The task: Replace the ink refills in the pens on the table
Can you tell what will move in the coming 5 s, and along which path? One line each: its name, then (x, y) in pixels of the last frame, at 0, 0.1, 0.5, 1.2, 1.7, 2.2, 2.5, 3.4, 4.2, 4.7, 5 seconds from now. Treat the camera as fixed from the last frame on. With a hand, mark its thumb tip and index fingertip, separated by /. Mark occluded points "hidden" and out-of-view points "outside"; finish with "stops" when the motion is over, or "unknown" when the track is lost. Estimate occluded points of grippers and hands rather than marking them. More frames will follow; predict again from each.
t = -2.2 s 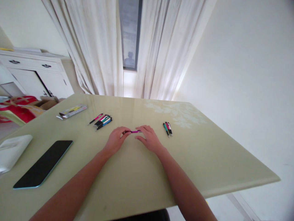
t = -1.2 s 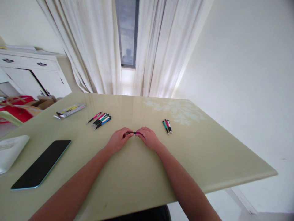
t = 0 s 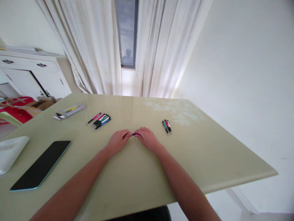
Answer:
purple pen: (136, 134) (137, 134) (137, 134) (136, 134) (138, 133) (138, 133) (139, 132) (143, 130) (141, 131) (140, 134) (140, 134)
black pen grip section: (133, 134) (134, 134) (134, 134) (133, 134) (135, 134) (134, 134) (134, 133) (125, 131) (126, 132) (128, 135) (128, 136)
left hand: (133, 134)/(130, 138) (133, 134)/(131, 138) (132, 133)/(131, 137) (132, 134)/(132, 137) (133, 134)/(132, 137) (131, 133)/(132, 137) (132, 134)/(135, 132) (129, 130)/(128, 134) (134, 134)/(133, 131) (133, 135)/(133, 136) (133, 137)/(133, 138)
right hand: (135, 135)/(135, 135) (135, 135)/(135, 135) (135, 135)/(135, 135) (135, 135)/(136, 134) (137, 134)/(137, 133) (137, 134)/(137, 134) (138, 134)/(137, 133) (141, 130)/(139, 131) (138, 133)/(134, 131) (137, 136)/(134, 130) (137, 136)/(135, 131)

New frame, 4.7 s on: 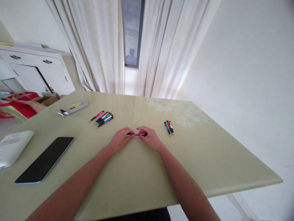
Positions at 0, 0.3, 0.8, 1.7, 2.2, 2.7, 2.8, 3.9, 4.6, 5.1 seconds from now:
purple pen: (142, 134) (142, 134) (141, 134) (149, 126) (154, 127) (151, 129) stops
thin ink refill: (135, 135) (135, 136) (135, 136) (137, 133) (136, 130) (141, 126) (143, 125) (134, 129) stops
right hand: (139, 136)/(136, 130) (139, 136)/(136, 131) (139, 136)/(136, 132) (148, 124)/(148, 123) (150, 125)/(151, 127) (151, 124)/(151, 126) (152, 124)/(152, 126) (135, 136)/(133, 138) (139, 133)/(138, 134) (135, 137)/(133, 138)

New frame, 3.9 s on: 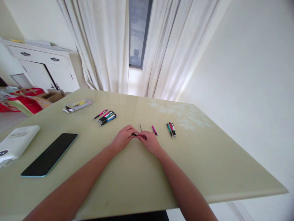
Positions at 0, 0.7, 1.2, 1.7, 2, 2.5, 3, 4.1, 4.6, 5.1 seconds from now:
thin ink refill: (141, 128) (141, 128) (141, 128) (141, 128) (141, 128) (141, 128) (141, 128) (138, 131) (136, 131) (138, 133)
black pen grip section: (135, 134) (133, 133) (131, 130) (136, 137) (134, 134) (133, 132) (135, 132) (146, 129) stops
left hand: (136, 135)/(138, 134) (136, 134)/(137, 132) (134, 131)/(134, 131) (138, 138)/(140, 138) (138, 136)/(138, 134) (137, 133)/(136, 132) (137, 132)/(133, 130) (138, 137)/(141, 134) (132, 132)/(135, 133) (131, 133)/(136, 134)
right hand: (137, 137)/(135, 138) (141, 134)/(140, 135) (137, 137)/(135, 138) (143, 133)/(144, 134) (144, 132)/(145, 133) (143, 132)/(144, 133) (139, 134)/(139, 133) (145, 131)/(146, 131) (144, 132)/(143, 133) (144, 132)/(142, 133)

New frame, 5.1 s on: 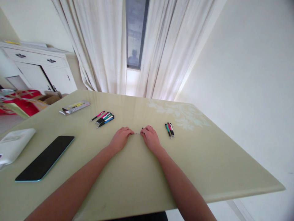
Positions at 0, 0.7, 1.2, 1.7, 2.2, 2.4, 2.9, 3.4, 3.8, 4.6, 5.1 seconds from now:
purple pen: (152, 129) (152, 129) (152, 129) (152, 129) (152, 129) (152, 129) (152, 129) (152, 129) (152, 129) (146, 130) (141, 130)
thin ink refill: (135, 134) (135, 135) (135, 135) (135, 136) (133, 132) (133, 131) (131, 133) (129, 135) (129, 131) (130, 127) (134, 131)
black pen grip section: (142, 128) (142, 128) (142, 128) (141, 130) (139, 131) (139, 131) (138, 132) (136, 133) (135, 132) (123, 131) (126, 134)
left hand: (130, 133)/(134, 135) (130, 134)/(134, 135) (130, 134)/(134, 135) (132, 135)/(135, 136) (130, 131)/(134, 132) (130, 131)/(133, 132) (133, 132)/(132, 131) (133, 136)/(136, 133) (134, 134)/(133, 129) (132, 129)/(131, 128) (134, 133)/(135, 133)
right hand: (142, 133)/(141, 134) (142, 133)/(141, 134) (142, 134)/(141, 135) (141, 132)/(140, 132) (143, 131)/(139, 131) (143, 131)/(139, 131) (142, 132)/(137, 131) (139, 134)/(136, 133) (138, 133)/(137, 132) (147, 130)/(146, 130) (141, 131)/(140, 130)

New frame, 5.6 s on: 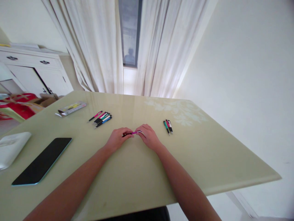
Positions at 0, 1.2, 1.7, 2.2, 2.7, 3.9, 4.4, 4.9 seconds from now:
black pen grip section: (127, 134) (128, 133) (130, 130) (131, 127) (132, 127) stops
left hand: (134, 135)/(133, 133) (134, 134)/(135, 133) (129, 128)/(132, 128) (128, 125)/(128, 127) (130, 128)/(129, 127) (128, 125)/(130, 131) (129, 126)/(130, 131) (130, 129)/(131, 133)
right hand: (137, 133)/(135, 133) (135, 132)/(135, 133) (140, 128)/(139, 133) (142, 126)/(141, 131) (142, 126)/(141, 131) (143, 124)/(141, 130) stops

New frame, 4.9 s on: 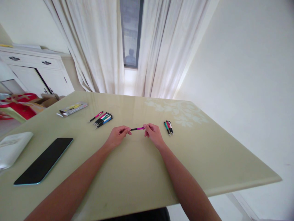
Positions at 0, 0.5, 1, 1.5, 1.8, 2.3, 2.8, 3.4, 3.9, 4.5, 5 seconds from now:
purple pen: (140, 128) (145, 127) (170, 124) stops
blue pen: (106, 122) (106, 122) (108, 120) (114, 124) (136, 135) stops
left hand: (131, 129)/(131, 133) (134, 133)/(134, 134) (106, 126)/(105, 122) (110, 126)/(111, 126) (134, 133)/(134, 133) (132, 131)/(131, 135) (134, 133)/(132, 136) stops
right hand: (143, 125)/(143, 130) (138, 129)/(137, 130) (167, 124)/(170, 128) (157, 124)/(159, 124) (135, 136)/(134, 136) stops

